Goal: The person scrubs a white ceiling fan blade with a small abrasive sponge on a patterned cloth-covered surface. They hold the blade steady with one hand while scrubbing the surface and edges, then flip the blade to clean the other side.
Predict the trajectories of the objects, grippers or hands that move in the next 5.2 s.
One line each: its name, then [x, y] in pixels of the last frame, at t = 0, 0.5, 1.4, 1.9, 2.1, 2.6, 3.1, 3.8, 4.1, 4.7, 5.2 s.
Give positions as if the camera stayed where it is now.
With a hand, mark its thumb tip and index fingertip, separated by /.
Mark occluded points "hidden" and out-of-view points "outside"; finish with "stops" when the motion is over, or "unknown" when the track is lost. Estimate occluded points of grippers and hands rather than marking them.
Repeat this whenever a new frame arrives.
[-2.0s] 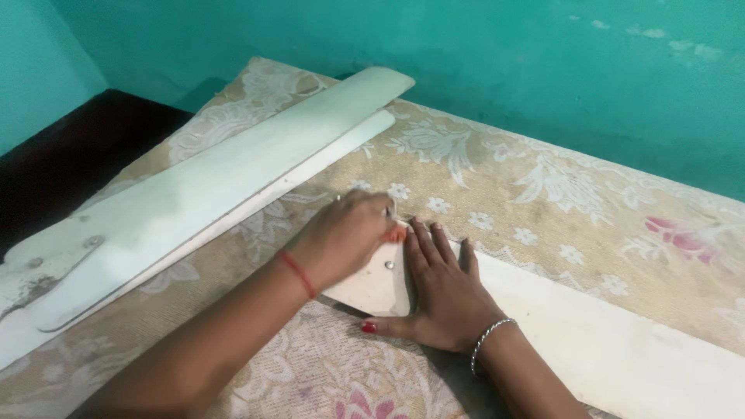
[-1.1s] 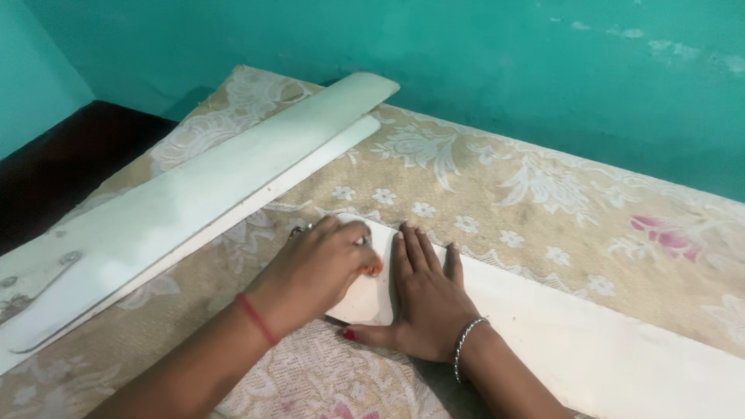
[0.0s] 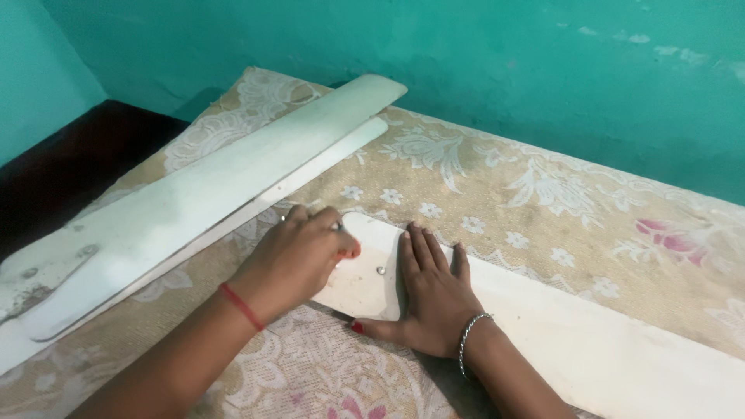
white ceiling fan blade: [561, 339] [557, 335] [556, 340] [561, 321] [559, 318] [561, 324] [558, 322] [555, 321] [558, 322] stops
small orange and blue scrubbing cloth: [340, 239] [351, 243] [339, 221] [351, 214] [344, 219] [365, 224] [352, 261] [394, 220] [374, 249] [405, 224] [386, 239]
left hand: [336, 259]/[350, 252] [347, 259]/[359, 258] [336, 234]/[346, 231] [344, 226]/[360, 224] [337, 236]/[353, 229] [367, 235]/[366, 229] [344, 265]/[362, 270] [377, 235]/[389, 232] [365, 257]/[377, 266] [396, 236]/[410, 239] [380, 260]/[382, 265]
right hand: [356, 334]/[412, 236] [359, 334]/[411, 235] [361, 334]/[406, 230] [381, 294]/[419, 217] [379, 295]/[415, 214] [377, 297]/[415, 216] [376, 299]/[416, 216] [377, 294]/[434, 208] [375, 294]/[435, 204] stops

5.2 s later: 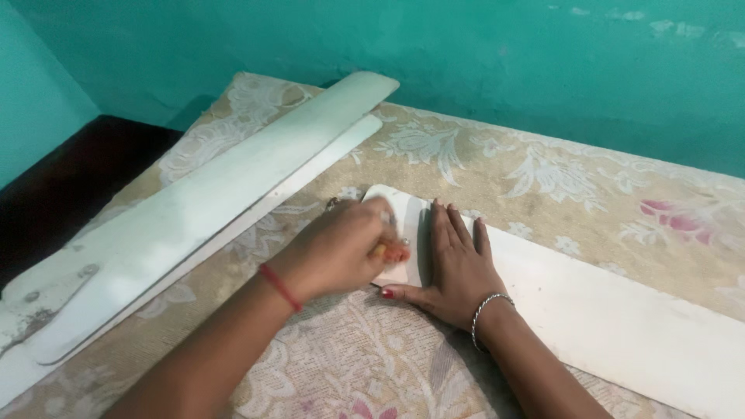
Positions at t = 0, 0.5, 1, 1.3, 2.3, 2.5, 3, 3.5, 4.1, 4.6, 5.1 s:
small orange and blue scrubbing cloth: [388, 237] [415, 242] [359, 228] [405, 210] [392, 268] [366, 265] [410, 266] [392, 232] [386, 255] [436, 215] [441, 232]
left hand: [383, 259]/[385, 264] [403, 254]/[415, 254] [369, 252]/[365, 250] [399, 224]/[413, 217] [374, 294]/[398, 281] [345, 288]/[372, 280] [398, 288]/[411, 291] [385, 243]/[389, 239] [363, 269]/[390, 268] [416, 202]/[439, 195] [362, 209]/[348, 203]
right hand: [381, 300]/[440, 203] [381, 301]/[438, 202] [380, 304]/[444, 199] [381, 298]/[442, 202] [394, 323]/[429, 206] [392, 321]/[428, 206] [396, 321]/[431, 203] [388, 315]/[436, 203] [387, 310]/[441, 201] [430, 245]/[437, 208] [428, 254]/[434, 204]

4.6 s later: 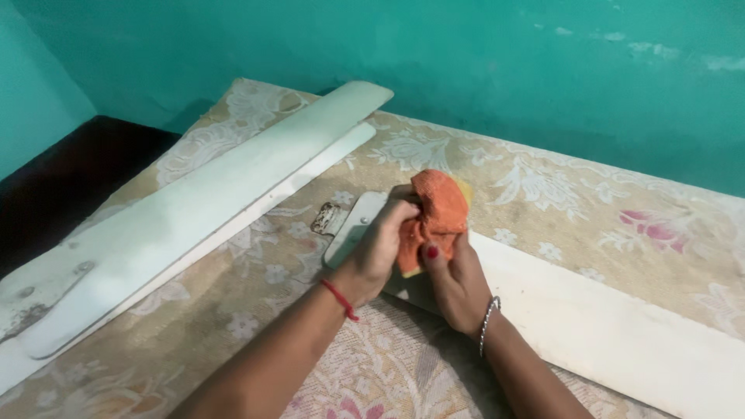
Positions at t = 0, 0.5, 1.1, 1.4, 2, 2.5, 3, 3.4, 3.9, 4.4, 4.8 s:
white ceiling fan blade: [555, 317] [554, 317] [549, 314] [528, 305] [514, 309] [515, 309] [510, 306] stops
small orange and blue scrubbing cloth: [433, 216] [438, 233] [426, 245] [419, 243] [406, 249] [414, 244] [365, 243] [393, 243] [401, 217] [404, 222] [411, 222]
left hand: [414, 204]/[436, 197] [361, 211]/[347, 205] [364, 203]/[346, 210] [323, 199]/[306, 206] [343, 214]/[335, 191] [342, 211]/[335, 192] [332, 198]/[334, 190] [329, 197]/[332, 192] [331, 200]/[334, 192] [335, 209]/[332, 192] [335, 207]/[332, 190]
right hand: [427, 246]/[434, 210] [425, 254]/[432, 206] [418, 264]/[414, 222] [402, 268]/[398, 233] [400, 278]/[386, 250] [411, 262]/[390, 245] [363, 263]/[345, 240] [394, 267]/[374, 226] [399, 241]/[377, 202] [388, 238]/[381, 223] [400, 243]/[386, 210]

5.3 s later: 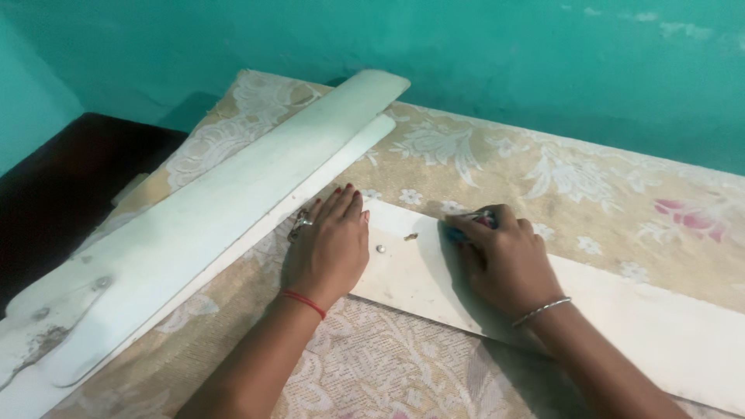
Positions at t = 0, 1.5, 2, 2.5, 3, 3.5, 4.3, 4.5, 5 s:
small orange and blue scrubbing cloth: [470, 226] [443, 304] [420, 303] [448, 222] [478, 240] [425, 285] [418, 246] [468, 234] [462, 248]
left hand: [368, 216]/[358, 195] [369, 216]/[357, 189] [369, 220]/[356, 185] [379, 224]/[367, 186] [378, 225]/[375, 193] stops
right hand: [463, 245]/[447, 219] [451, 342]/[420, 319] [418, 339]/[387, 316] [447, 250]/[422, 216] [460, 264]/[446, 240] [421, 316]/[395, 277] [409, 274]/[396, 234] [449, 250]/[444, 226] [446, 275]/[432, 242]

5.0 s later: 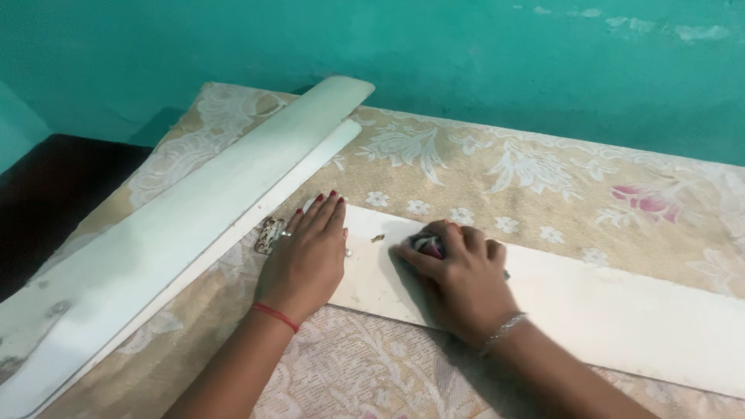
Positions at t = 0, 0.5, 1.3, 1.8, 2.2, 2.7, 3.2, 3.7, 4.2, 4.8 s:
small orange and blue scrubbing cloth: [427, 248] [508, 243] [534, 247] [473, 245] [415, 250] [448, 256] [430, 297] [500, 302] [482, 266] [470, 254]
left hand: [344, 231]/[338, 200] [343, 231]/[337, 200] [345, 233]/[342, 204] [397, 253]/[391, 218] [390, 243]/[386, 208] [388, 235]/[383, 203] [381, 232]/[382, 199] [388, 238]/[383, 206] [392, 245]/[384, 206] [401, 253]/[389, 204]
right hand: [414, 275]/[398, 244] [501, 263]/[484, 237] [525, 266]/[506, 242] [456, 266]/[441, 244] [405, 280]/[395, 257] [440, 284]/[418, 265] [422, 332]/[400, 325] [493, 339]/[471, 327] [466, 294]/[449, 279] [450, 280]/[433, 264]

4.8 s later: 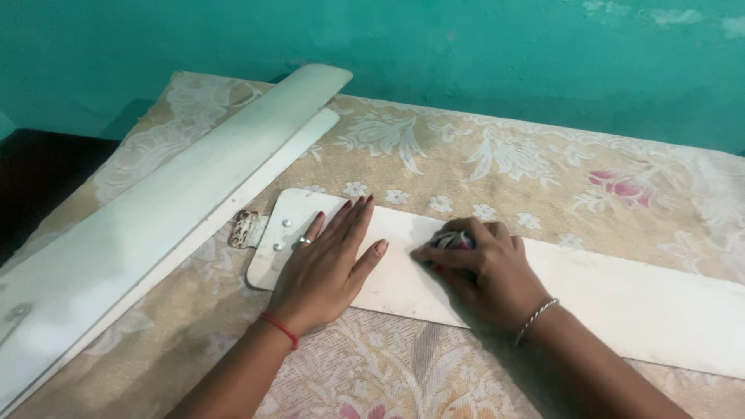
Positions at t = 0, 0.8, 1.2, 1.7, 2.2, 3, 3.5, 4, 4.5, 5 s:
white ceiling fan blade: [498, 283] [496, 280] [495, 275] [502, 277] [499, 279] [483, 253] [481, 243] stops
small orange and blue scrubbing cloth: [451, 246] [455, 220] [450, 281] [497, 255] [506, 265] [516, 263] [457, 254] [429, 286] [420, 285] [465, 281]
left hand: [381, 247]/[367, 198] [383, 245]/[366, 195] [382, 246]/[370, 202] [392, 320]/[377, 217] [352, 337]/[360, 217] [350, 342]/[337, 217] [394, 321]/[359, 210] [386, 330]/[362, 205] stops
right hand: [431, 272]/[413, 257] [441, 246]/[425, 226] [433, 311]/[410, 294] [478, 321]/[468, 242] [503, 351]/[470, 247] [503, 309]/[479, 252] [459, 285]/[432, 247] [419, 314]/[402, 296] [408, 307]/[392, 291] [459, 303]/[436, 286]

